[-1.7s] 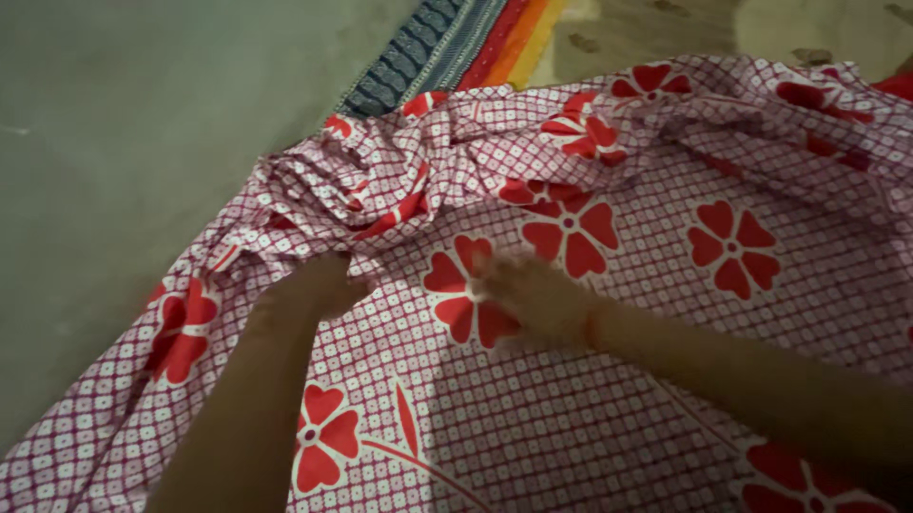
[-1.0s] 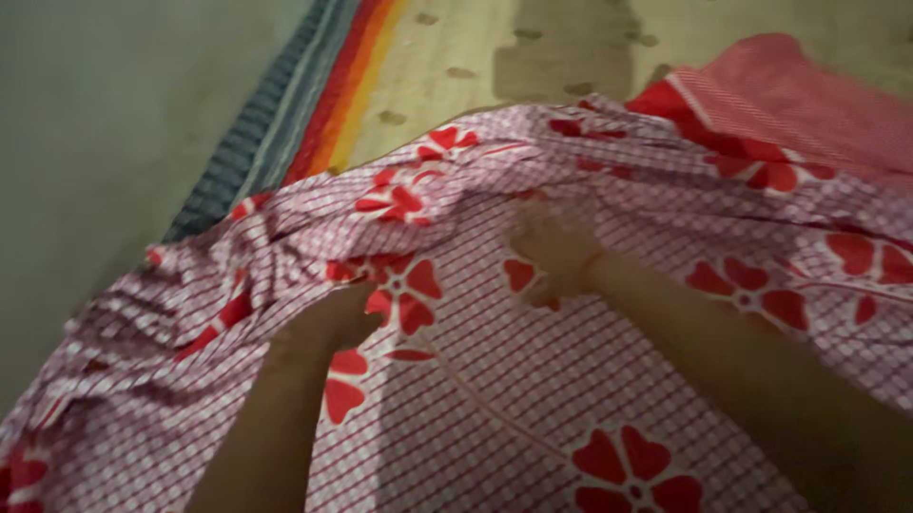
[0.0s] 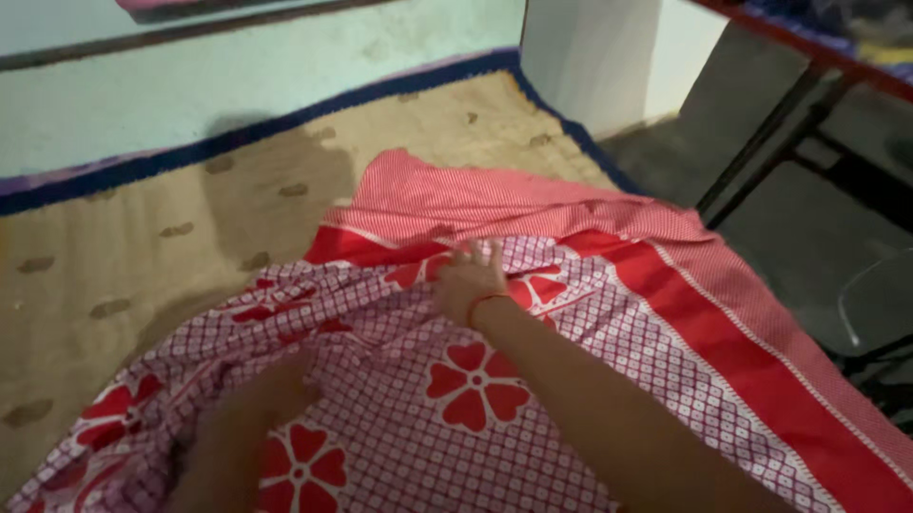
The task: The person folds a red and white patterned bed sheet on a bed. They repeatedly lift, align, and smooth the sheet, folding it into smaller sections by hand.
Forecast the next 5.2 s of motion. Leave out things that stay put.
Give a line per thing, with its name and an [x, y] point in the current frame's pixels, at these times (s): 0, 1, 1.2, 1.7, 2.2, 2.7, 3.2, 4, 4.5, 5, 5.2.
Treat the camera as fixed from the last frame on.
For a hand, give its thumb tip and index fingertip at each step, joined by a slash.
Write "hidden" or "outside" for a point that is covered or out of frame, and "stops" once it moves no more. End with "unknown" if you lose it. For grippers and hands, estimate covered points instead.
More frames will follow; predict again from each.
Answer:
red and white floral bed sheet: [485, 378] [436, 381] [455, 357] [509, 314] [466, 298] [494, 263] [477, 273] [452, 249] [457, 260] [451, 252] [436, 259]
left hand: [310, 378]/[309, 358] [311, 446]/[309, 441] [285, 424]/[280, 418] [289, 354]/[272, 346] [340, 238]/[330, 233] [436, 233]/[431, 229] [362, 230]/[361, 231] [371, 190]/[376, 185] [381, 234]/[375, 216] [256, 249]/[244, 251] [223, 210]/[211, 204]
right hand: [432, 298]/[444, 268] [430, 319]/[430, 284] [422, 303]/[423, 275] [380, 275]/[381, 267] [504, 208]/[507, 205] [531, 165]/[541, 164] [495, 188]/[494, 176] [382, 219]/[364, 191] [429, 147]/[413, 138] [483, 112]/[481, 102] [514, 146]/[519, 131]

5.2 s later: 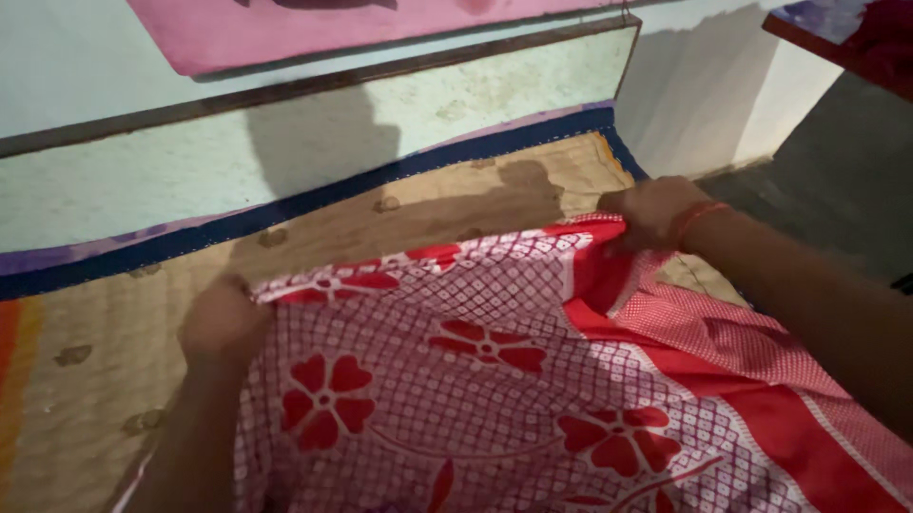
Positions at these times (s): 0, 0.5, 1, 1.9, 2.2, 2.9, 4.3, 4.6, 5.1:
red and white floral bed sheet: [514, 378] [506, 349] [508, 322] [481, 334] [469, 348] [457, 306] [485, 316] [501, 325] [534, 308]
left hand: [260, 305]/[247, 295] [219, 252]/[201, 261] [275, 245]/[246, 244] [270, 264]/[248, 251] [245, 286]/[226, 280] [270, 266]/[202, 240] unknown
right hand: [615, 236]/[618, 214] [694, 199]/[702, 213] [658, 162]/[636, 158] [589, 200]/[624, 166] [586, 201]/[608, 191] [558, 158]/[584, 130] [480, 269]/[500, 213] [486, 266]/[507, 213] [543, 267]/[538, 218]

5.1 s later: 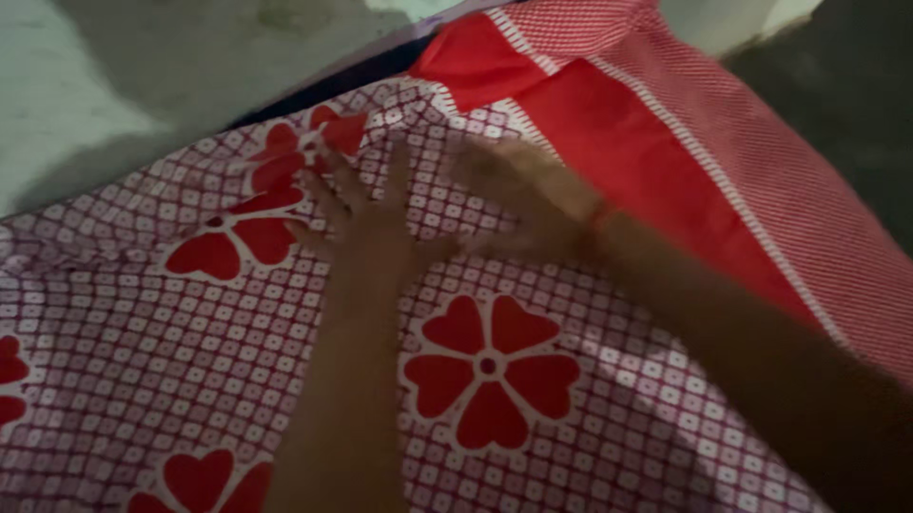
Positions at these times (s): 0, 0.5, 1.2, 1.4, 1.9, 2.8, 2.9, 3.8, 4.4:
red and white floral bed sheet: [456, 299] [458, 290] [467, 280] [473, 278] [484, 295] [523, 287] [538, 276] [572, 247] [537, 271]
left hand: [467, 246]/[391, 144] [476, 231]/[375, 152] [477, 248]/[391, 180] [479, 248]/[394, 183] [413, 214]/[381, 195] [462, 260]/[371, 200] [469, 259]/[387, 202] [470, 264]/[380, 214] [467, 257]/[376, 211]
right hand: [465, 239]/[455, 158] [532, 135]/[578, 69] [617, 79]/[656, 41] [617, 83]/[645, 38] [635, 256]/[610, 211] outside outside outside [638, 47]/outside

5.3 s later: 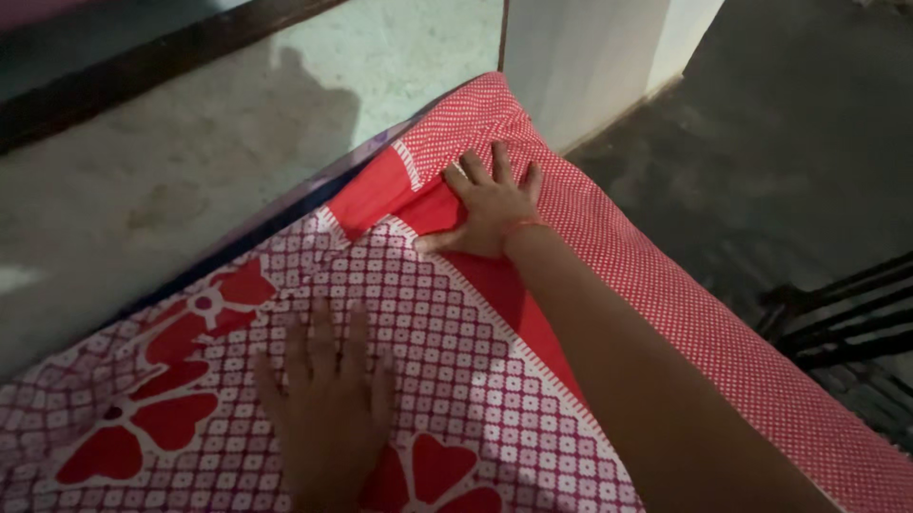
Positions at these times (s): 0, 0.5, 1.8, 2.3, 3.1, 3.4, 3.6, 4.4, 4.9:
red and white floral bed sheet: [442, 356] [436, 365] [375, 411] [375, 411] [375, 411] [375, 411] outside outside hidden
left hand: [382, 369]/[353, 317] [371, 364]/[343, 307] outside outside outside outside unknown
right hand: [420, 258]/[449, 168] [470, 468]/[464, 364] outside/[395, 463] outside unknown

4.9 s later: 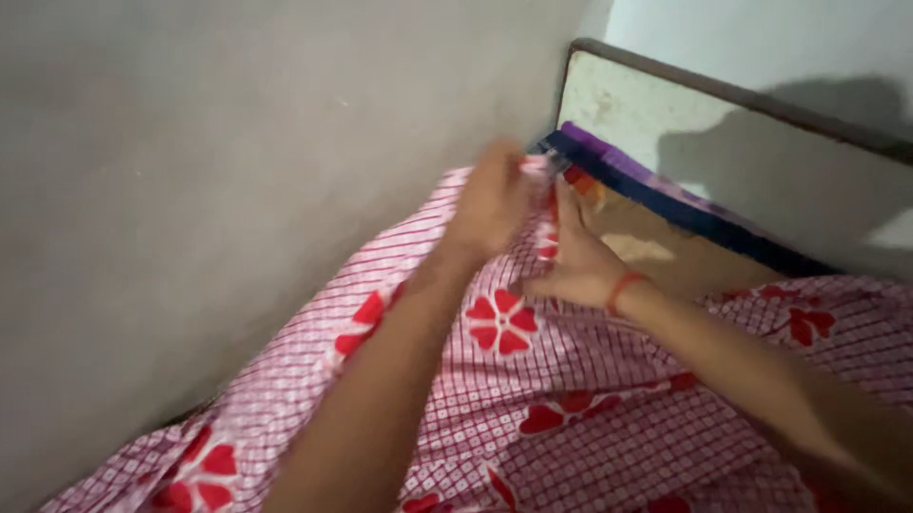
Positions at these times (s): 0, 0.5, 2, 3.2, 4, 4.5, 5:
red and white floral bed sheet: [528, 392] [543, 420] [521, 420] [534, 433] [542, 420] [546, 416] [520, 410]
left hand: [524, 177]/[520, 174] [466, 374]/[439, 270] [337, 297]/[321, 289] [371, 311]/[343, 269] [371, 314]/[358, 254] [394, 318]/[349, 254] [407, 340]/[376, 277]
right hand: [525, 279]/[552, 192] [588, 237]/[579, 208] [616, 266]/[624, 259] [643, 256]/[647, 207] [599, 257]/[605, 225] [601, 238]/[634, 194] [555, 299]/[554, 244]

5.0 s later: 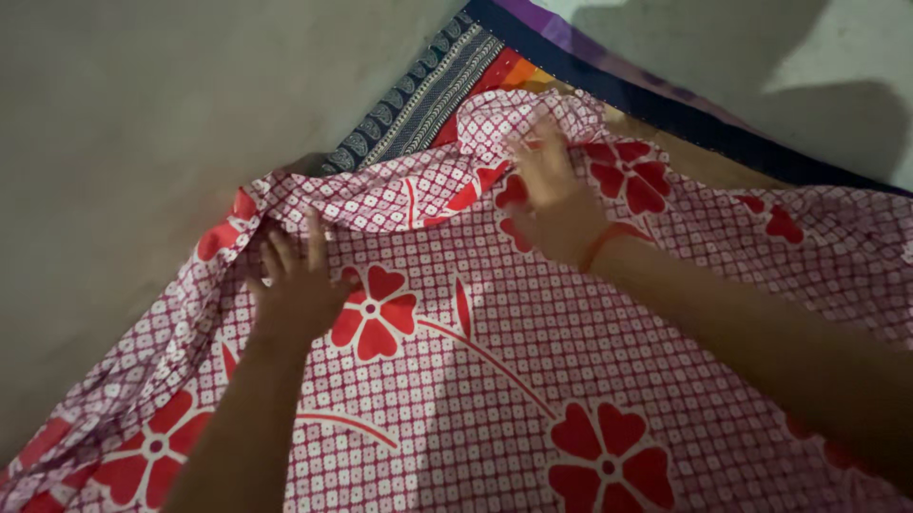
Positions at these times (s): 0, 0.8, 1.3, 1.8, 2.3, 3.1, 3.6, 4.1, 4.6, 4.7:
red and white floral bed sheet: [485, 335] [507, 331] [530, 320] [515, 320] [602, 326] [598, 309] [538, 302] [560, 274] stops
left hand: [359, 275]/[310, 210] [389, 290]/[367, 239] [408, 279]/[397, 229] [411, 272]/[409, 227] [435, 270]/[430, 233] [481, 220]/[482, 199] [493, 204]/[493, 181] [467, 218]/[472, 201] [470, 228]/[469, 209] [467, 233]/[465, 213]
right hand: [515, 213]/[509, 149] [547, 273]/[528, 215] [686, 171]/[667, 149] [532, 233]/[521, 218] [567, 292]/[550, 233] [575, 267]/[578, 222] [587, 286]/[564, 222] [546, 237]/[533, 187] [546, 201]/[538, 164] [546, 201]/[538, 166]

